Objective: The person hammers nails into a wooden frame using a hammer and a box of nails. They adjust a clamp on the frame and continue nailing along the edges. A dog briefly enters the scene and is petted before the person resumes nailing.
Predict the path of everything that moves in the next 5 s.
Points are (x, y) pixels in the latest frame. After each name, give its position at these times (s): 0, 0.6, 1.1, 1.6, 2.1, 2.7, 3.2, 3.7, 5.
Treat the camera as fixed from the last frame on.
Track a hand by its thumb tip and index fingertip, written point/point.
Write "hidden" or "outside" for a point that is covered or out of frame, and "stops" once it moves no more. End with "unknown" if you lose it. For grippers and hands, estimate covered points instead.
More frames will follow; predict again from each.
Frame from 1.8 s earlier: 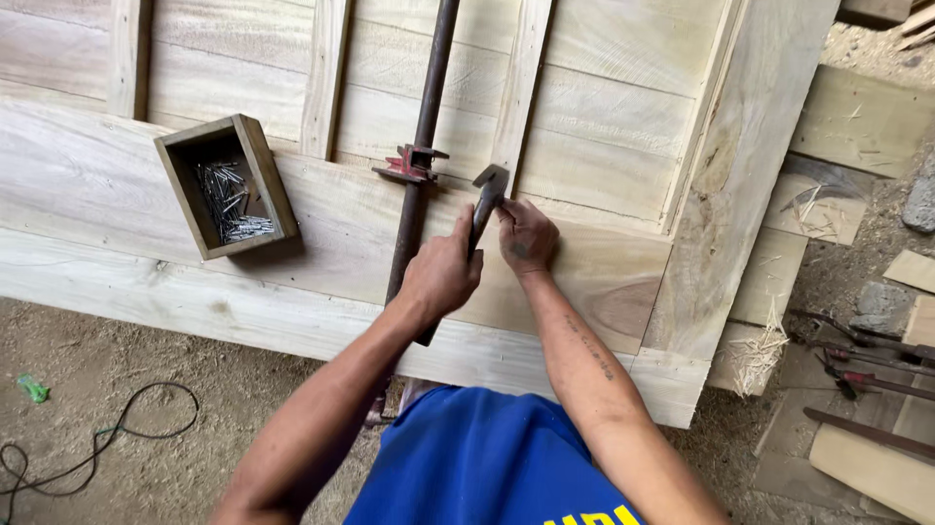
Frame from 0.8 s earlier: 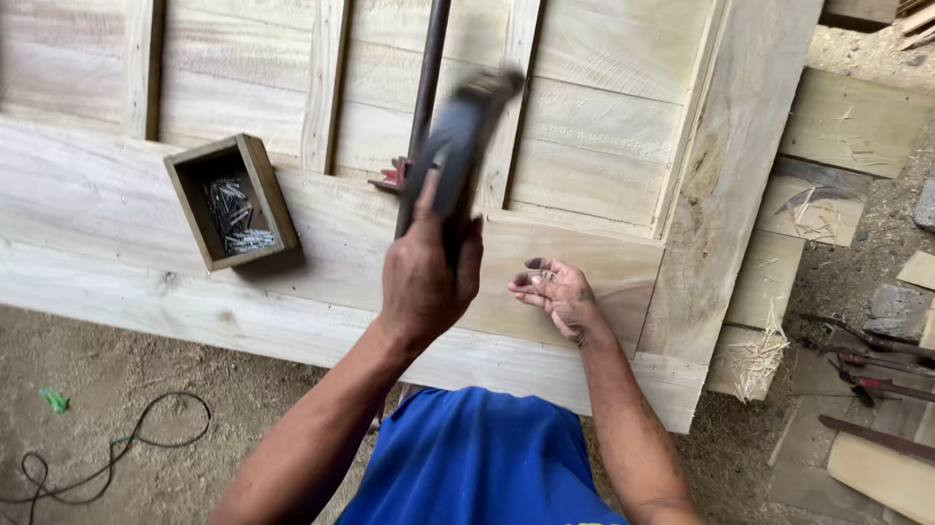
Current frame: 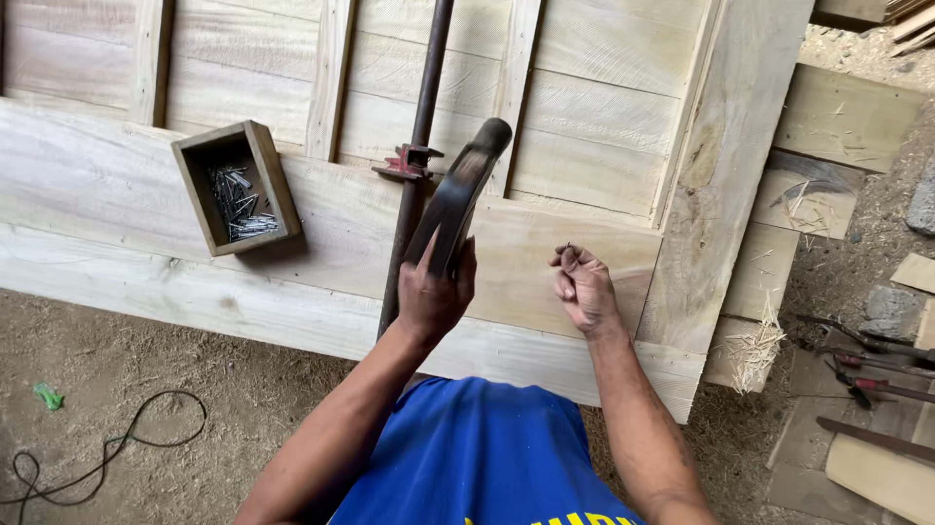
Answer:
claw hammer: (454, 204) (446, 267) (445, 228) (454, 288) (452, 320) (423, 339) (448, 335) (450, 303) (359, 400)
small bunch of nails: (567, 251) (482, 259) (508, 250) (526, 301) (551, 295) (472, 303) (473, 308) (537, 316) (446, 317)
left hand: (470, 257)/(456, 245) (452, 313)/(430, 261) (462, 293)/(445, 257) (453, 317)/(437, 304) (454, 340)/(440, 332) (433, 369)/(419, 352) (449, 369)/(432, 321) (455, 368)/(444, 348) (361, 435)/(353, 425)
right hand: (566, 253)/(558, 254) (481, 262)/(482, 257) (506, 257)/(505, 246) (536, 294)/(532, 285) (549, 299)/(545, 292) (472, 304)/(473, 300) (470, 308)/(472, 303) (548, 303)/(536, 306) (443, 316)/(444, 306)

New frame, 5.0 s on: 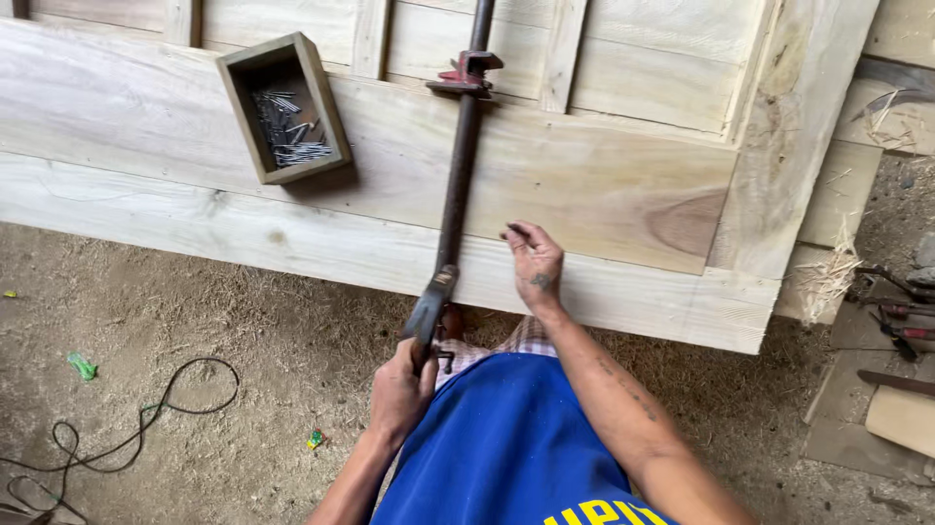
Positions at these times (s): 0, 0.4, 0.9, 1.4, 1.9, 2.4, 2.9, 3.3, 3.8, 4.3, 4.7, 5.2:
claw hammer: (427, 318) (343, 258) (379, 223) (372, 208) (344, 145) (380, 237) (397, 266) (357, 298) (350, 315) (341, 313) (338, 313) (358, 328)
small bunch of nails: (511, 232) (434, 213) (435, 215) (433, 218) hidden hidden hidden hidden hidden hidden hidden hidden
small bunch of nails: hidden hidden hidden hidden hidden hidden hidden hidden hidden (294, 111) (383, 251) (584, 323)
left hand: (431, 352)/(421, 343) (347, 299)/(329, 250) (370, 269)/(364, 208) (366, 253)/(352, 194) (357, 241)/(342, 218) (381, 279)/(370, 257) (391, 296)/(380, 280) (354, 330)/(342, 326) (350, 351)/(335, 346) (340, 350)/(330, 345) (338, 346)/(330, 343) (383, 349)/(381, 360)
right hand: (509, 230)/(508, 221) (430, 213)/(434, 208) (431, 216)/(432, 209) (433, 218)/(436, 201) (449, 214)/(457, 190) (449, 216)/(455, 191) (451, 223)/(454, 194) (337, 156)/(336, 141) (283, 149)/(297, 141) (287, 105)/(291, 99) (379, 247)/(379, 245) (579, 315)/(574, 314)

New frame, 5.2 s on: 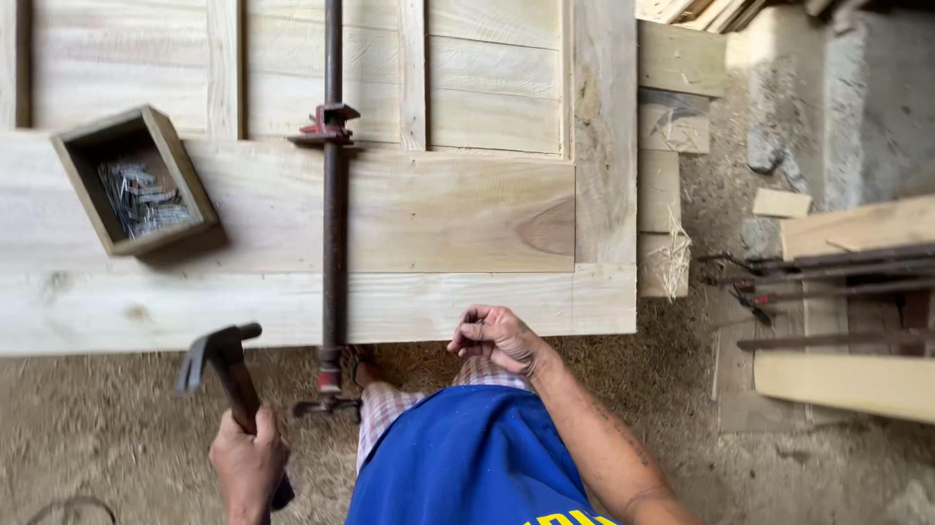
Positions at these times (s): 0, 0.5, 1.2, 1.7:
claw hammer: (235, 386) (406, 345) (465, 289) (505, 248)
small bunch of nails: (470, 332) (535, 286) (507, 255) (507, 256)
left hand: (267, 405)/(267, 418) (430, 369)/(429, 384) (476, 320)/(459, 303) (504, 293)/(484, 241)
right hand: (464, 326)/(460, 327) (527, 287)/(522, 283) (501, 258)/(500, 255) (500, 258)/(501, 254)

